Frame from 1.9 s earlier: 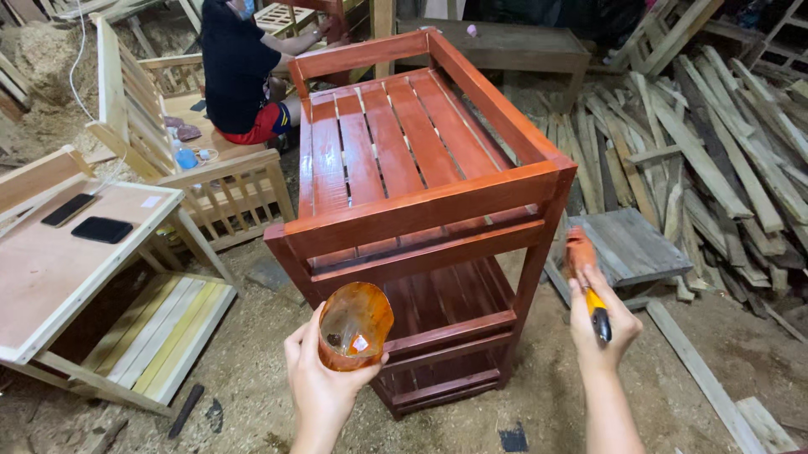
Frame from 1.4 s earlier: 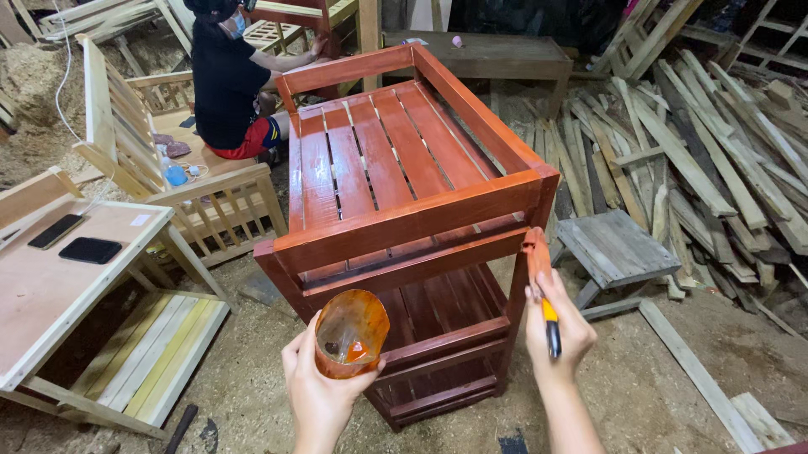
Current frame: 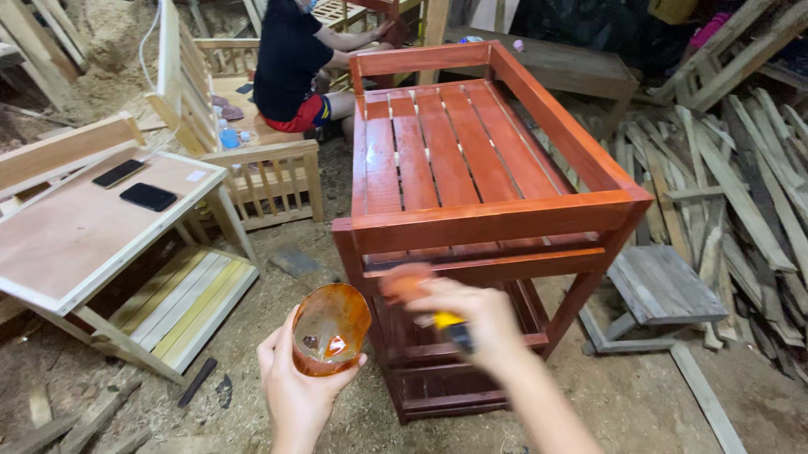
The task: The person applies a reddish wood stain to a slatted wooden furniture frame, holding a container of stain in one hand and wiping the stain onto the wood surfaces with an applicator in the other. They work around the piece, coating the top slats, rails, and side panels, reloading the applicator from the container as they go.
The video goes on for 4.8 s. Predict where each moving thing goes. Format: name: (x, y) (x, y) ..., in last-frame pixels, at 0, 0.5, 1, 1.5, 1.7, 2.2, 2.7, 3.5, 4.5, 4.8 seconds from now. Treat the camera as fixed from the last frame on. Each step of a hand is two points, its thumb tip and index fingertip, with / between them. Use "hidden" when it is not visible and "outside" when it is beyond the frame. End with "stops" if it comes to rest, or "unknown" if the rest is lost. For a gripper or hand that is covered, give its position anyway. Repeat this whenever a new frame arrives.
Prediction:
orange-stained plastic cup: (331, 329) (308, 328) (311, 320) (293, 328) (295, 326) (305, 327) (306, 329) (297, 329) (367, 321) (425, 321)
cloth-wrapped brush with yellow and black handle: (429, 306) (504, 284) (493, 289) (403, 289) (457, 284) (415, 291) (402, 283) (422, 281) (541, 282) (618, 288)
left hand: (363, 363)/(298, 308) (341, 361)/(271, 311) (341, 353)/(275, 303) (326, 362)/(254, 310) (327, 360)/(257, 309) (335, 362)/(267, 308) (336, 364)/(267, 305) (331, 364)/(262, 306) (395, 360)/(339, 296) (450, 362)/(398, 291)
right hand: (439, 320)/(416, 304) (500, 298)/(488, 273) (491, 300)/(480, 277) (403, 304)/(392, 286) (449, 293)/(451, 269) (415, 281)/(423, 274) (391, 274)/(398, 256) (425, 271)/(424, 267) (537, 271)/(546, 265) (607, 286)/(617, 270)

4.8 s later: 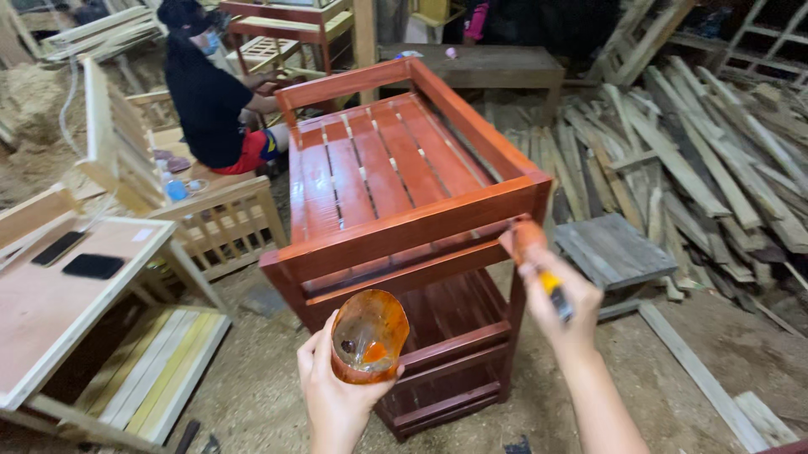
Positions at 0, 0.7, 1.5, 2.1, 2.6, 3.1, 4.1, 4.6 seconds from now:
orange-stained plastic cup: (369, 337) (412, 328) (439, 321) (450, 317) (422, 313) (339, 323) (240, 351) (186, 372)
cloth-wrapped brush with yellow and black handle: (540, 266) (523, 276) (588, 228) (608, 223) (622, 199) (444, 215) (373, 249) (299, 340)
left hand: (399, 371)/(336, 313) (440, 364)/(382, 303) (467, 358)/(408, 292) (478, 356)/(418, 288) (449, 352)/(390, 289) (376, 353)/(305, 305) (284, 372)/(199, 339) (240, 386)/(143, 363)
right hand: (531, 267)/(536, 250) (527, 278)/(510, 265) (582, 212)/(590, 203) (612, 219)/(624, 210) (610, 198)/(627, 184) (436, 220)/(432, 196) (362, 250)/(361, 226) (309, 348)/(281, 330)

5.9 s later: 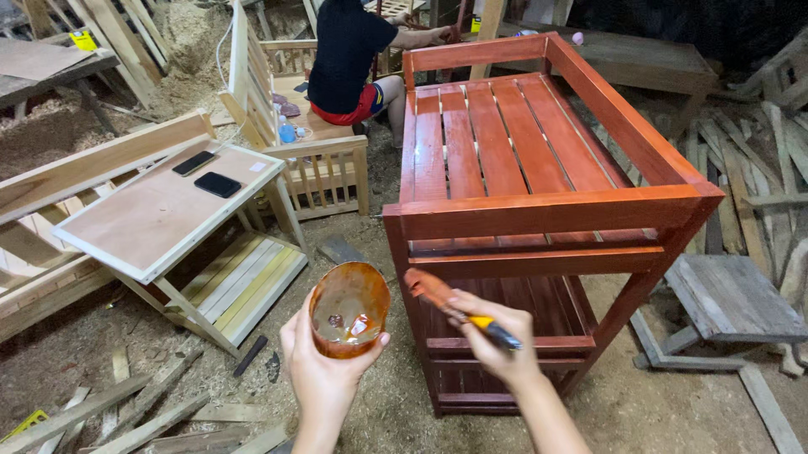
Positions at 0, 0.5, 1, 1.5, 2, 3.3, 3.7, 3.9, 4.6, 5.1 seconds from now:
orange-stained plastic cup: (348, 310) (427, 306) (463, 311) (481, 308) (435, 306) (290, 255) (272, 203) (280, 169) (322, 117) (318, 100)
cloth-wrapped brush with yellow and black handle: (461, 310) (587, 299) (729, 334) (651, 313) (589, 289) (361, 249) (311, 186) (308, 155) (342, 106) (332, 95)
left hand: (385, 340)/(318, 291) (458, 344)/(404, 284) (492, 353)/(440, 287) (510, 349)/(459, 281) (467, 342)/(410, 282) (316, 291)/(257, 231) (291, 231)/(245, 182) (295, 197)/(258, 151) (328, 142)/(308, 99) (316, 122)/(315, 81)
right hand: (460, 317)/(452, 297) (585, 304)/(585, 288) (713, 327)/(733, 321) (662, 323)/(645, 305) (588, 301)/(581, 276) (347, 252)/(361, 234) (302, 190)/(313, 175) (298, 157)/(308, 144) (336, 105)/(347, 99) (329, 94)/(340, 91)

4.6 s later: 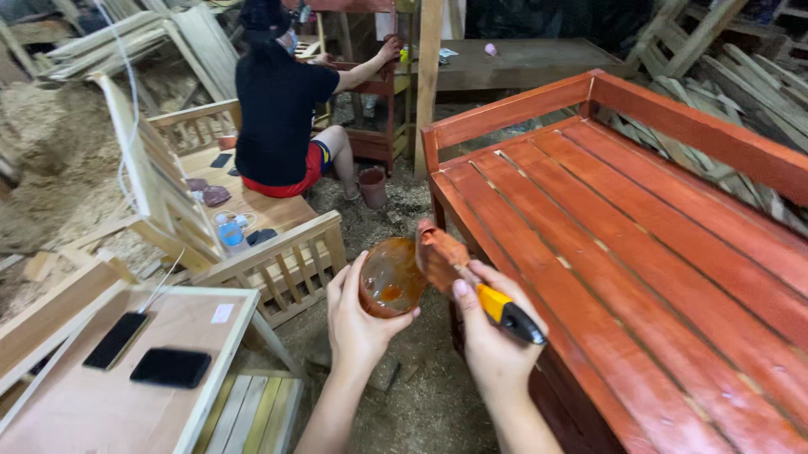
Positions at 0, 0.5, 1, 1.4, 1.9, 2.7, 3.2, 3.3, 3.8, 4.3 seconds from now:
orange-stained plastic cup: (391, 277) (346, 234) (372, 196) (376, 167) (380, 137) (413, 99) (426, 101) (430, 101) (445, 101) (439, 100)
cloth-wrapped brush with yellow and black handle: (473, 282) (395, 238) (384, 206) (387, 168) (382, 132) (427, 96) (456, 131) (475, 123) (492, 142) (491, 153)
left hand: (415, 314)/(360, 254) (352, 267)/(332, 206) (371, 224)/(360, 167) (377, 193)/(368, 141) (379, 157)/(376, 112) (403, 121)/(414, 78) (413, 123)/(433, 79) (416, 122)/(436, 80) (433, 122)/(448, 85) (425, 120)/(445, 83)
right hand: (462, 284)/(475, 267) (391, 237)/(407, 229) (376, 209)/(384, 196) (379, 172)/(384, 162) (369, 137)/(378, 125) (424, 90)/(433, 91) (453, 127)/(468, 125) (471, 120)/(483, 120) (485, 143)/(502, 138) (484, 154)/(504, 149)

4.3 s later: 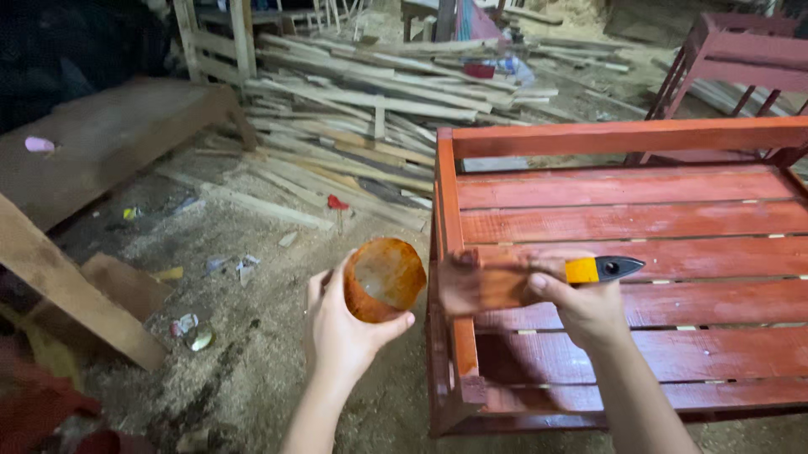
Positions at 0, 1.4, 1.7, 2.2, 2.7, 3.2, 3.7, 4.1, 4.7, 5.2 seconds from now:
orange-stained plastic cup: (384, 280) (399, 265) (401, 261) (374, 270) (383, 253) (373, 250) (371, 249) (367, 257) (372, 280) (387, 294)
cloth-wrapped brush with yellow and black handle: (537, 276) (539, 238) (538, 241) (528, 222) (503, 104) (510, 138) (464, 134) (470, 195) (516, 290) (604, 404)
left hand: (405, 322)/(349, 252) (418, 306)/(367, 232) (422, 302)/(369, 228) (398, 310)/(342, 241) (407, 291)/(351, 223) (400, 282)/(345, 226) (397, 286)/(345, 230) (397, 295)/(344, 244) (395, 327)/(340, 262) (410, 339)/(358, 272)
right hand: (537, 285)/(542, 261) (532, 237)/(541, 224) (530, 239)/(538, 226) (520, 228)/(527, 209) (485, 104)/(495, 83) (500, 145)/(505, 126) (453, 147)/(457, 129) (466, 213)/(462, 190) (506, 309)/(498, 286) (604, 429)/(593, 400)

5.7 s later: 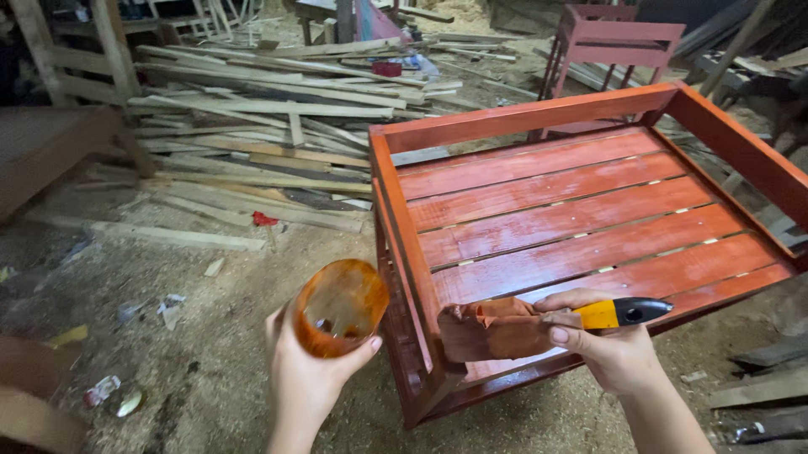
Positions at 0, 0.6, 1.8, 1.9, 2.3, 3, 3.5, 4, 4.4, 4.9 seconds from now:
orange-stained plastic cup: (341, 308) (349, 312) (353, 314) (353, 313) (351, 328) (335, 330) (280, 323) (271, 238) (273, 191) (271, 159)
cloth-wrapped brush with yellow and black handle: (550, 324) (531, 336) (536, 345) (546, 346) (562, 352) (571, 329) (382, 300) (310, 199) (293, 189) (263, 160)
left hand: (375, 344)/(309, 292) (384, 349)/(321, 302) (387, 348)/(321, 299) (389, 347)/(320, 300) (386, 367)/(324, 320) (370, 368)/(310, 318) (315, 362)/(244, 302) (289, 273)/(243, 221) (285, 223)/(259, 166) (271, 180)/(267, 131)
right hand: (558, 336)/(553, 306) (539, 344)/(537, 314) (547, 356)/(546, 325) (545, 364)/(545, 332) (559, 353)/(567, 332) (552, 331)/(560, 314) (360, 295)/(375, 272) (301, 198)/(316, 186) (287, 193)/(289, 176) (253, 160)/(264, 152)

